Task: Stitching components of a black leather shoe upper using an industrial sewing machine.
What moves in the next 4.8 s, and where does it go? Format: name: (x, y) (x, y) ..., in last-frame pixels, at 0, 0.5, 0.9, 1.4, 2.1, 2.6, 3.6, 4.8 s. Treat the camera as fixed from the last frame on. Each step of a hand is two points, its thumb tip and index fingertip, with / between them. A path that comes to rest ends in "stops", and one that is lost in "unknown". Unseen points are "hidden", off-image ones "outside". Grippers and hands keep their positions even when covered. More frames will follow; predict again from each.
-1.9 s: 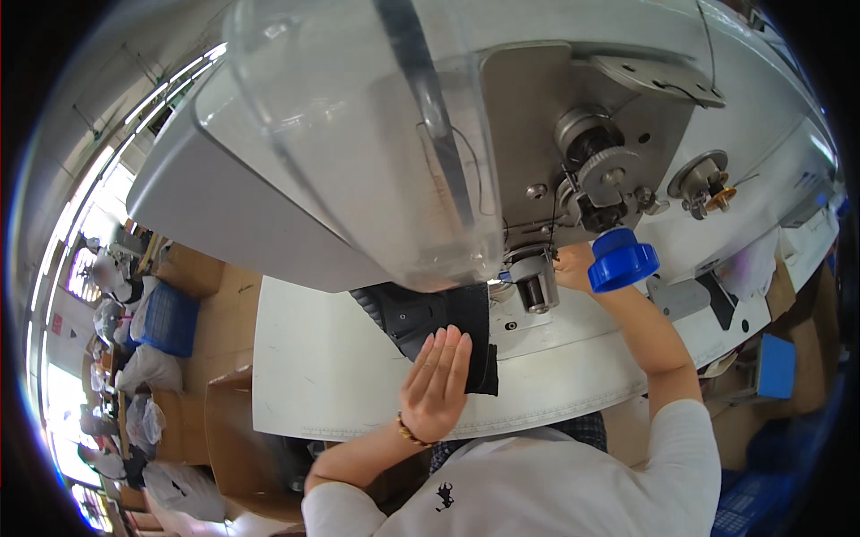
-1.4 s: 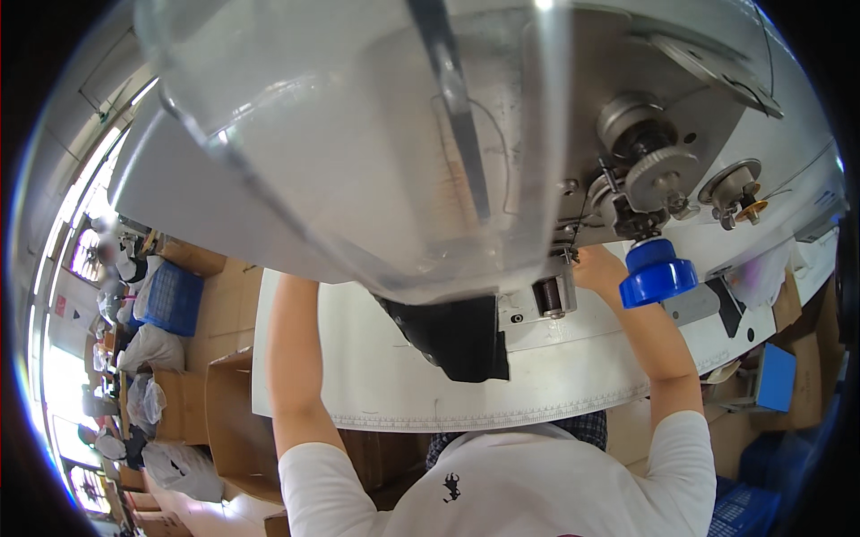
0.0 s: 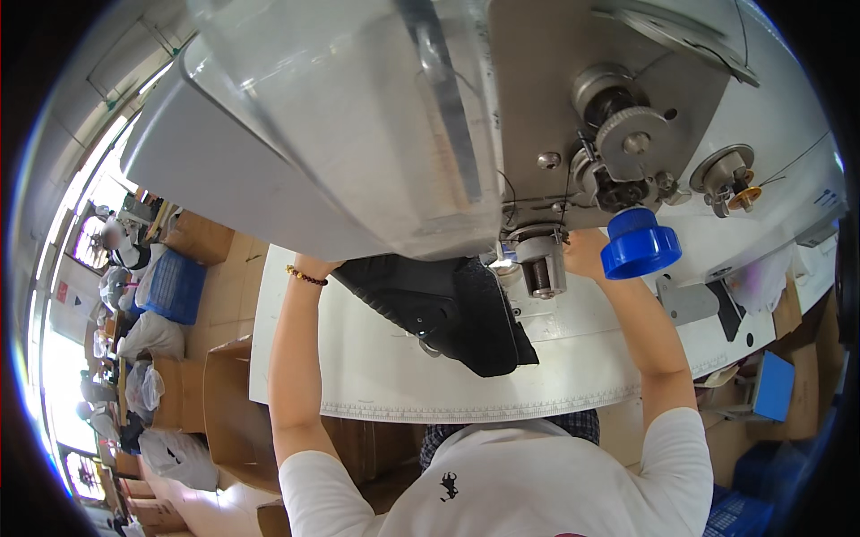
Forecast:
black leather shoe upper: (437, 306) (436, 300) (437, 299) (436, 300) (434, 297) (430, 295) (426, 279) (436, 301)
left hand: (355, 220)/(360, 209) (354, 227)/(356, 220) (351, 222)/(355, 217) (351, 229)/(357, 222) (355, 212)/(355, 199) (348, 209)/(351, 198) (346, 163)/(346, 151) (350, 218)/(354, 201)
right hand: (530, 255)/(524, 240) (514, 257)/(509, 244) (522, 253)/(515, 241) (530, 251)/(516, 240) (525, 240)/(526, 227) (517, 251)/(526, 231) (527, 234)/(521, 221) (527, 248)/(527, 236)

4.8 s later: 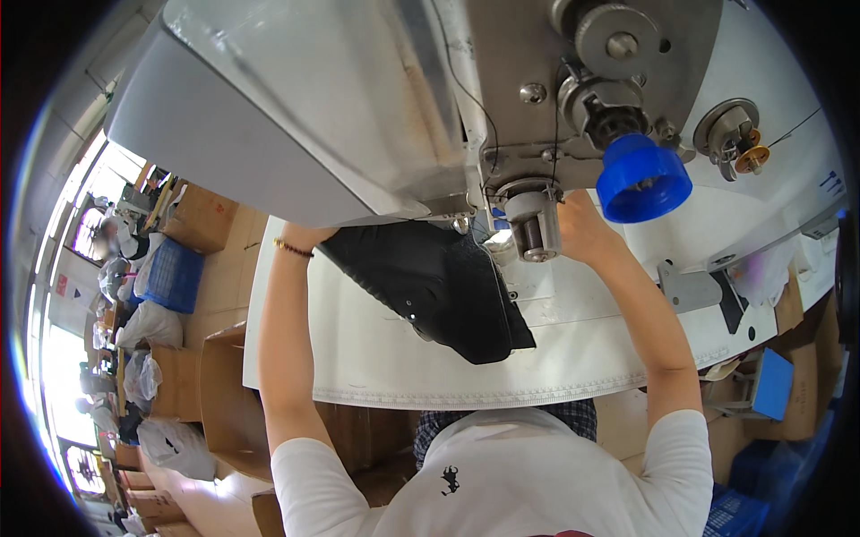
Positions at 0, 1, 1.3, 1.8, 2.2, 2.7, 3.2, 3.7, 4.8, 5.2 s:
black leather shoe upper: (430, 282) (438, 280) (428, 271) (431, 277) (427, 280) (425, 284) (426, 282) (424, 271) (420, 269) (417, 268)
metal thread snips: hidden hidden (540, 285) (529, 294) (526, 298) (531, 314) (528, 303) (487, 301) (536, 310) (539, 317)
left hand: (344, 198)/(349, 181) (379, 234)/(363, 194) (461, 351)/(484, 308) (449, 349)/(472, 329) (455, 342)/(473, 312) (458, 342)/(475, 310) (454, 336)/(475, 302) (402, 303)/(442, 282) (438, 335)/(450, 319) (445, 338)/(457, 324)
right hand: (525, 227)/(525, 214) (534, 224)/(536, 210) (510, 287)/(504, 279) (489, 283)/(478, 274) (494, 293)/(478, 283) (497, 311)/(484, 282) (492, 302)/(481, 287) (455, 294)/(457, 314) (489, 325)/(486, 313) (497, 330)/(494, 323)

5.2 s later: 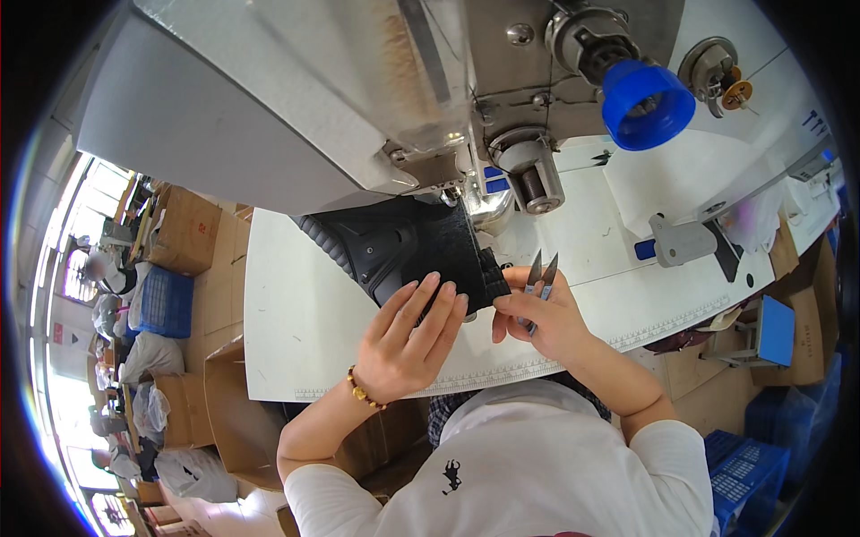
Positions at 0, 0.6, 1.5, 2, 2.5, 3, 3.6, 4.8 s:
black leather shoe upper: (407, 250) (408, 250) (415, 230) (410, 222) (347, 252) (357, 267) (361, 289) (344, 275)
metal thread snips: (539, 283) (539, 286) hidden hidden hidden (513, 271) (494, 282) (490, 269)
left hand: (446, 317)/(456, 301) (449, 308)/(455, 300) (427, 251)/(436, 237) (422, 239)/(432, 224) (436, 245)/(441, 235) (407, 323)/(423, 247) (388, 325)/(439, 252) (413, 287)/(448, 238)
right hand: (498, 301)/(493, 295) (485, 289)/(494, 307) (492, 235)/(493, 246) (515, 237)/(496, 256) (517, 229)/(492, 256) (478, 272)/(475, 254) (456, 285)/(446, 278) (453, 277)/(444, 277)

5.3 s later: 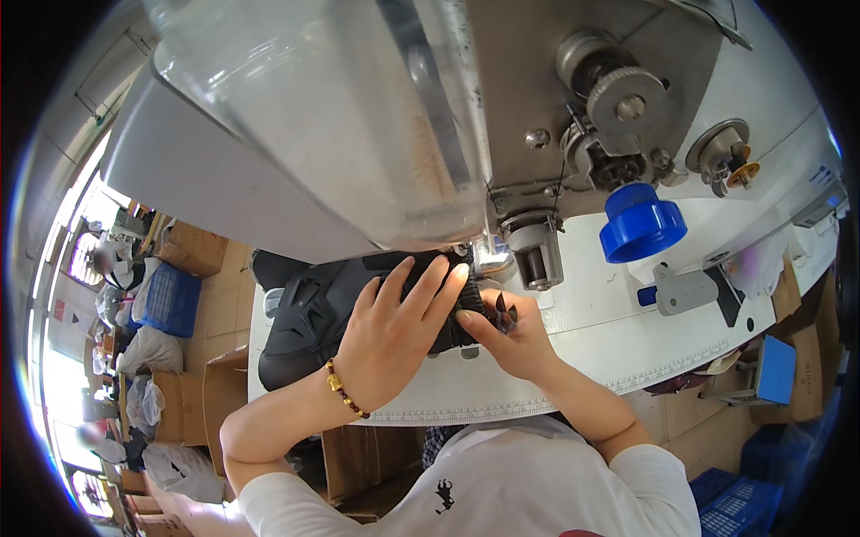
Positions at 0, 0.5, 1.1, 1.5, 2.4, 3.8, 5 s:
black leather shoe upper: (356, 309) (358, 317) (354, 307) (370, 336) (385, 359) (436, 385) (436, 389)
metal thread snips: (504, 315) (516, 321) (514, 307) (523, 298) hidden hidden hidden
left hand: (423, 321)/(459, 273) (398, 349)/(450, 285) (405, 337)/(450, 270) (425, 345)/(423, 262) (465, 300)/(459, 247) (468, 282)/(463, 264) (481, 297)/(473, 250)
right hand: (468, 314)/(461, 314) (478, 309)/(471, 328) (475, 300)/(467, 314) (485, 293)/(476, 300) (492, 284)/(486, 294) (506, 277)/(525, 253) (520, 281)/(521, 277)

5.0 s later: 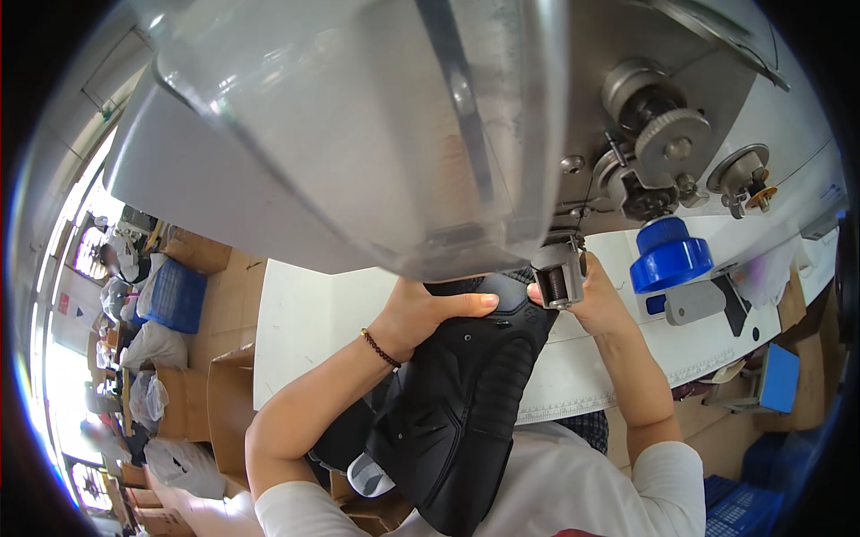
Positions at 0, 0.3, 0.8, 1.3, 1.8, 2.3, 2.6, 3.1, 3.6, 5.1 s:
black leather shoe upper: (446, 396) (434, 391) (407, 376) (387, 346) (384, 324) (385, 310) (379, 302) (379, 316) (377, 312) (380, 319)
metal thread snips: hidden hidden hidden hidden (540, 304) (533, 308) (516, 315) (528, 324) stops
left hand: (493, 305)/(486, 257) (487, 293)/(485, 253) (471, 287)/(480, 277) (451, 247)/(457, 229) (445, 243)/(448, 229) (406, 264)/(406, 238) (439, 418)/(446, 370) (435, 341)/(436, 310) (431, 333)/(448, 312) (444, 330)/(461, 311)
right hand: (532, 290)/(533, 286) (528, 289)/(528, 284) (516, 302)/(522, 263) (505, 303)/(511, 282) (495, 299)/(498, 291) (489, 312)/(491, 312) (474, 338)/(475, 319) (490, 332)/(482, 334) (495, 330)/(486, 331) (492, 318)/(481, 316)

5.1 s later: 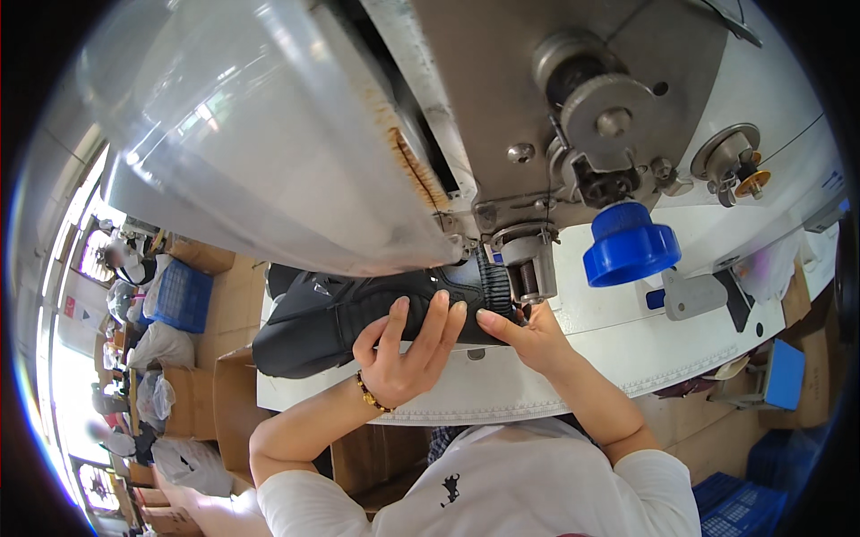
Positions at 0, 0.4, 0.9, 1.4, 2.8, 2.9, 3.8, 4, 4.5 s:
black leather shoe upper: (374, 315) (369, 307) (363, 301) (368, 306) (378, 328) stops
metal thread snips: (520, 315) (523, 308) (526, 304) (523, 309) hidden hidden (540, 323) (539, 316) (546, 311)
left hand: (437, 325)/(454, 307) (435, 314)/(451, 295) (441, 323)/(451, 292) (453, 320)/(442, 287) (455, 328)/(467, 292) (456, 329)/(469, 294) (465, 332)/(466, 294) (467, 332)/(465, 290) (472, 331)/(465, 284)
right hand: (485, 314)/(474, 312) (485, 299)/(481, 296) (483, 309)/(487, 301) (491, 304)/(490, 322) (506, 278)/(527, 272) (511, 284)/(536, 274) (503, 325)/(509, 336) (501, 317)/(509, 332) (507, 302)/(511, 321)

